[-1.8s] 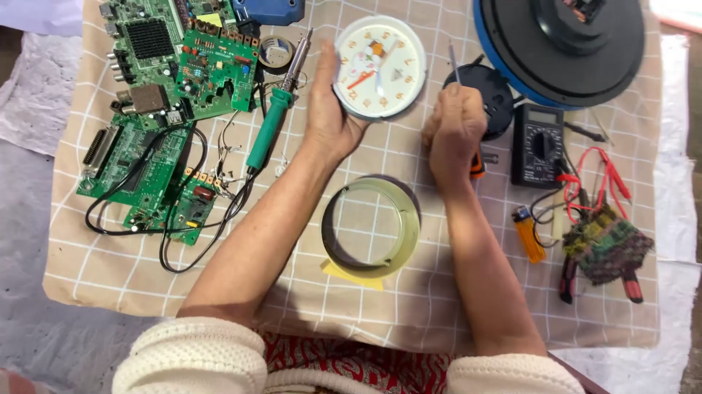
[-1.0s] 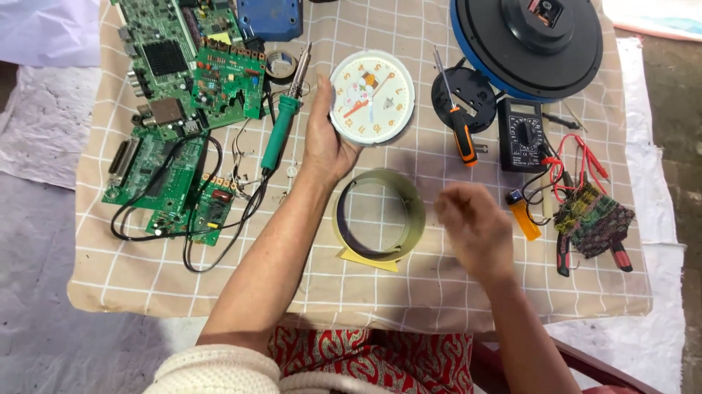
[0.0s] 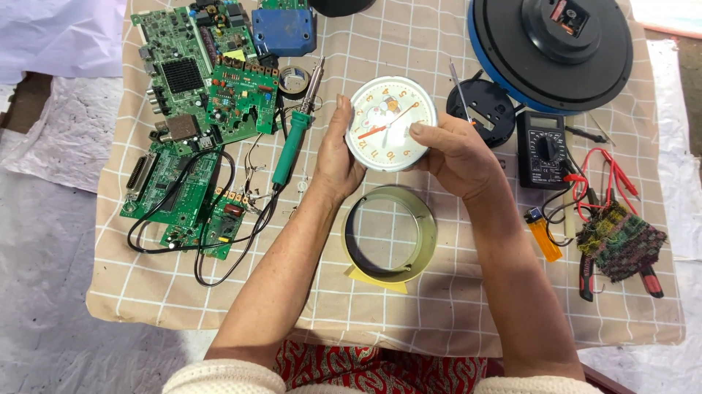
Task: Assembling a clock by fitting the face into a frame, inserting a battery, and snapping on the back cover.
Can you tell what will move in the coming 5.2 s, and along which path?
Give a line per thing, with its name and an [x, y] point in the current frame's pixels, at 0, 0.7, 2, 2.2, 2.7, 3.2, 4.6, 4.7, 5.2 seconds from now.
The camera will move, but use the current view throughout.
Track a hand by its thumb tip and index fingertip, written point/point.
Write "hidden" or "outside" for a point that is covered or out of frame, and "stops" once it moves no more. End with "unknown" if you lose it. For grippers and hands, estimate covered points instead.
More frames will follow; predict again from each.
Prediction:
white clock face with black mechanism backing: [391, 124] [414, 127] [434, 159] [433, 161] [428, 171] [427, 188] [424, 215] [422, 217] [415, 221]
left hand: [339, 93]/[380, 92] [333, 101]/[379, 99] [418, 159]/[394, 103] [421, 181]/[413, 129] [414, 185]/[412, 145] [409, 190]/[421, 150] [405, 207]/[427, 168] [403, 208]/[427, 168] [365, 183]/[379, 139]
right hand: [410, 122]/[399, 119] [424, 131]/[422, 116] [441, 173]/[449, 149] [438, 177]/[449, 149] [436, 189]/[445, 159] [507, 158]/[450, 171] [471, 251]/[443, 190] [469, 252]/[440, 193] [447, 260]/[430, 198]

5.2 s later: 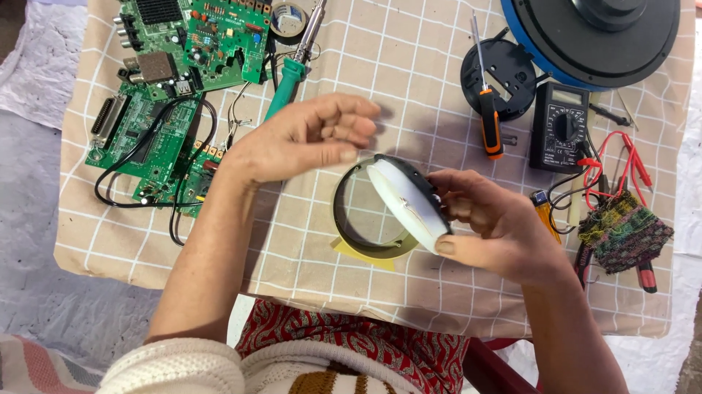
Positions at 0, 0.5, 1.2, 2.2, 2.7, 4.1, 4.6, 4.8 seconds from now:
white clock face with black mechanism backing: [409, 204] [388, 209] [382, 207] stops
left hand: [357, 157]/[378, 106] [352, 115]/[358, 95] [353, 118]/[360, 97] [355, 120]/[362, 100] [356, 121]/[363, 100] [360, 125]/[365, 102] stops
right hand: [438, 249]/[428, 179] [389, 258]/[400, 196] [365, 244]/[383, 201] [365, 259]/[385, 200] [405, 234]/[408, 185] [406, 180]/[388, 165] [394, 233]/[380, 192] [392, 234]/[374, 192]

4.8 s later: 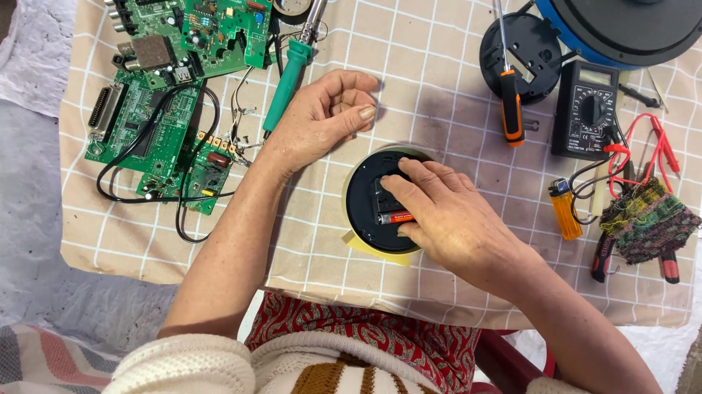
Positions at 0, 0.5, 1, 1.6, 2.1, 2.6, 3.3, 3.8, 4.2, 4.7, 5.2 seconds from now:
white clock face with black mechanism backing: [394, 201] [394, 202] [395, 202] [394, 203] [394, 203] [395, 204] [396, 203] [400, 206] [439, 205] [411, 218] [398, 213]
left hand: [372, 114]/[377, 87] [370, 113]/[375, 87] [371, 114]/[375, 87] [371, 113]/[376, 87] [378, 120]/[382, 98] [380, 125]/[385, 99] [382, 127]/[385, 102] [381, 127]/[385, 103] stops
right hand: [404, 226]/[385, 183] [403, 225]/[384, 184] [400, 226]/[386, 183] [394, 230]/[387, 181] [401, 228]/[387, 185] [409, 226]/[382, 195] [407, 222]/[382, 197] [414, 228]/[397, 194] [472, 241]/[468, 164] [437, 248]/[430, 182] [403, 241]/[405, 190]

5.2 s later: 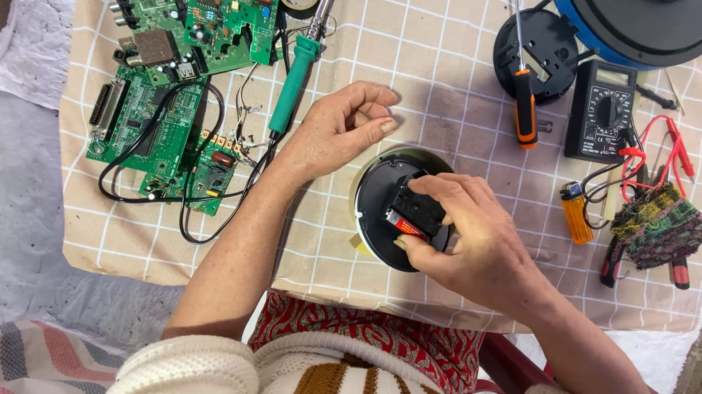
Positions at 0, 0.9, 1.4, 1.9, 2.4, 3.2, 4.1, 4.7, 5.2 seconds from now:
white clock face with black mechanism backing: [406, 212] [406, 205] [409, 206] [437, 200] [508, 202] [466, 205] [448, 225] [446, 226] [443, 222]
left hand: [393, 125]/[396, 103] [392, 126]/[395, 104] [391, 122]/[397, 105] [375, 105]/[386, 94] [386, 181]/[380, 154] [443, 206]/[439, 135] [413, 217]/[426, 200] [416, 218]/[428, 201] [385, 190]/[381, 143]
right hand: [410, 241]/[413, 189] [408, 233]/[417, 180] [409, 237]/[419, 179] [433, 234]/[457, 169] [497, 231]/[532, 168] [457, 245]/[481, 195] [457, 267]/[512, 210] [435, 259]/[469, 200] [441, 247]/[466, 194]

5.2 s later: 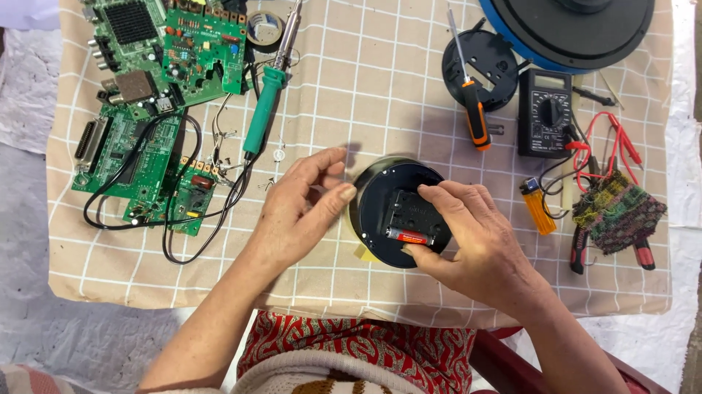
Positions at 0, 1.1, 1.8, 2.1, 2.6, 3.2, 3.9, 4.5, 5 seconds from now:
white clock face with black mechanism backing: [405, 214] [398, 209] [399, 208] [399, 207] [399, 207] [397, 208] [399, 206] [401, 181] [395, 65]
olive green clock frame with yellow base: [393, 208] [399, 212] [400, 214] [398, 213] [398, 214] [398, 213] [398, 212] [400, 182] [398, 70]
left hand: [348, 189]/[345, 150] [349, 192]/[355, 176] [352, 192]/[356, 177] [353, 193]/[357, 178] [361, 204]/[358, 176] [358, 202]/[359, 177] [358, 197]/[357, 178] [343, 151]/[351, 134] [357, 52]/[337, 31]
right hand: [409, 240]/[424, 188] [404, 236]/[400, 186] [410, 232]/[402, 191] [409, 234]/[402, 191] [409, 233]/[405, 194] [409, 232]/[403, 196] [418, 215]/[427, 167] [444, 163]/[437, 139] [443, 70]/[437, 55]

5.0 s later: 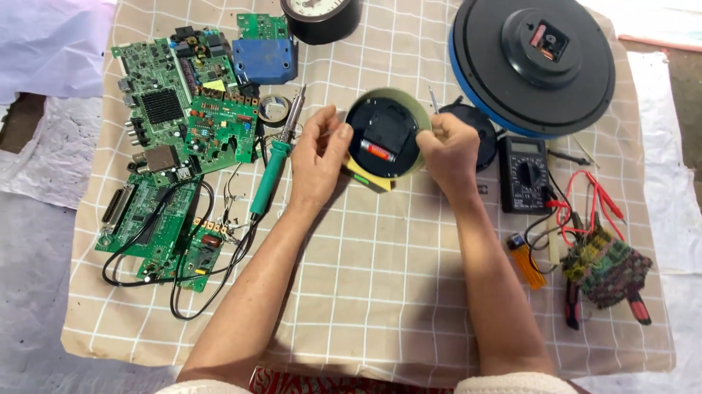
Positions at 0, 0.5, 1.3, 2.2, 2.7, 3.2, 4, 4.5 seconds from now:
left hand: [347, 128]/[331, 110] [335, 130]/[330, 114] [343, 137]/[333, 114] [340, 134]/[331, 113] [351, 145]/[341, 114] [348, 143]/[337, 115] [344, 136]/[338, 114] [343, 136]/[339, 114]
right hand: [424, 138]/[419, 125] [412, 129]/[412, 120] [399, 148]/[411, 119] [398, 149]/[412, 114] [407, 143]/[421, 117] stops

